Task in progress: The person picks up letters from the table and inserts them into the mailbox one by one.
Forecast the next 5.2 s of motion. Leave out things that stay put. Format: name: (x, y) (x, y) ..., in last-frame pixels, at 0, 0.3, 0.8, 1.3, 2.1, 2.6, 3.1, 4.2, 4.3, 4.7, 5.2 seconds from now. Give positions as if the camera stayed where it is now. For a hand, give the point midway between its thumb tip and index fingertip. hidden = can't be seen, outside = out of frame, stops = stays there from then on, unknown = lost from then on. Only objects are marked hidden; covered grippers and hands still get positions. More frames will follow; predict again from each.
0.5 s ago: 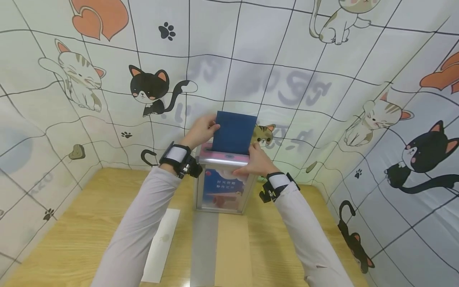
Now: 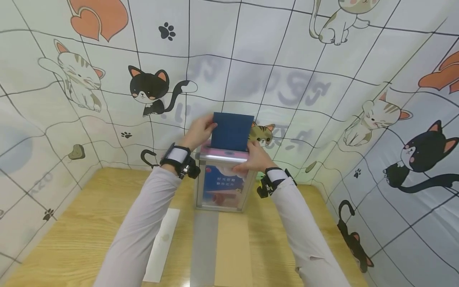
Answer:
dark blue envelope: (232, 132) (232, 133) (231, 132) (231, 130) (230, 126) (231, 131) (231, 130) (234, 131) (234, 131) (232, 134) (230, 123)
left hand: (218, 125) (217, 124) (217, 125) (218, 125) (222, 124) (222, 136) (221, 133) (222, 132) (222, 133) (220, 139) (219, 124)

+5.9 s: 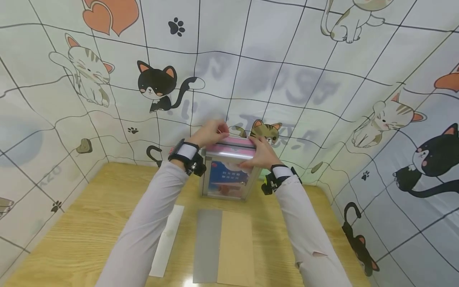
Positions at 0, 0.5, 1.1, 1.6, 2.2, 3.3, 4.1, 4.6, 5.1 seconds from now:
white envelope: (167, 241) (167, 241) (167, 241) (167, 241) (167, 241) (160, 239) (156, 238) (155, 237) (158, 231)
left hand: (231, 134) (210, 129) (153, 162) (146, 189) (154, 204) (158, 214) (153, 212) (149, 212) (150, 203)

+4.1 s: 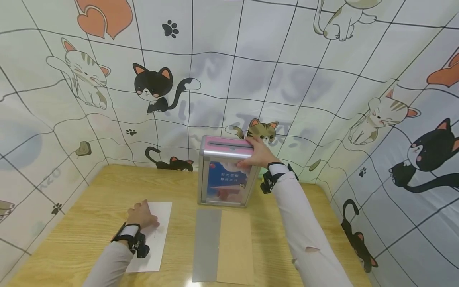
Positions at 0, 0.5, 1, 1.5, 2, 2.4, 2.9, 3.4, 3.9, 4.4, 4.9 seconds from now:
white envelope: (151, 236) (152, 235) (155, 229) (155, 216) (155, 182) (153, 158) (159, 125) (182, 106) (206, 100) (221, 102) (225, 107)
left hand: (153, 212) (149, 213) (150, 204) (145, 191) (138, 160) (132, 140) (136, 106) (159, 86) (184, 79) (198, 85) (205, 90)

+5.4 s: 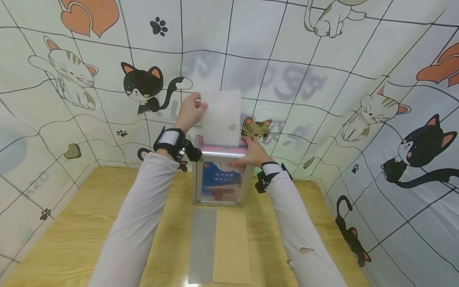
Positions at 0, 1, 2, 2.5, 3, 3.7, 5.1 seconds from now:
white envelope: (221, 120) (225, 125) (231, 137) (230, 134) (227, 129) (226, 124) (228, 136)
left hand: (207, 102) (214, 113) (219, 141) (219, 136) (217, 127) (214, 125) (220, 136)

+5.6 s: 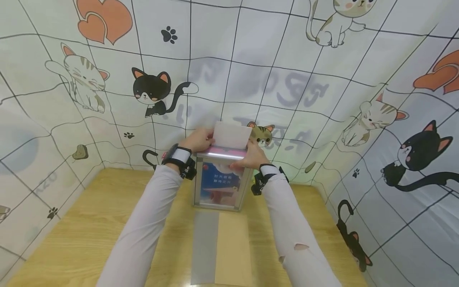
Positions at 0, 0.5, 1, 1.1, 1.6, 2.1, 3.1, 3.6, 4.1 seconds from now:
white envelope: (232, 136) (228, 127) (224, 130) (224, 129) (229, 129) (228, 135) (236, 133) (232, 141) (231, 136)
left hand: (218, 140) (216, 127) (210, 135) (211, 134) (214, 133) (213, 142) (219, 140) (220, 138) (219, 141)

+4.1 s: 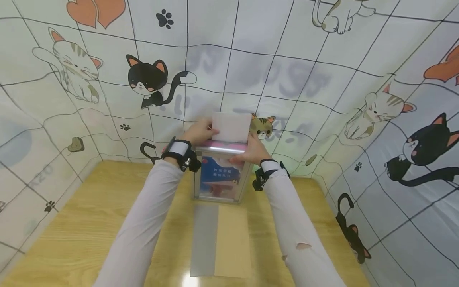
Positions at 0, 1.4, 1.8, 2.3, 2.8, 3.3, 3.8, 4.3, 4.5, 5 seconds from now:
white envelope: (231, 128) (231, 132) (231, 133) (231, 133) (228, 133) (229, 130) (240, 110) (235, 115) (231, 120) hidden
right hand: (238, 145) (238, 146) (238, 146) (238, 146) (240, 139) (246, 134) (263, 98) (254, 107) (248, 115) (240, 138)

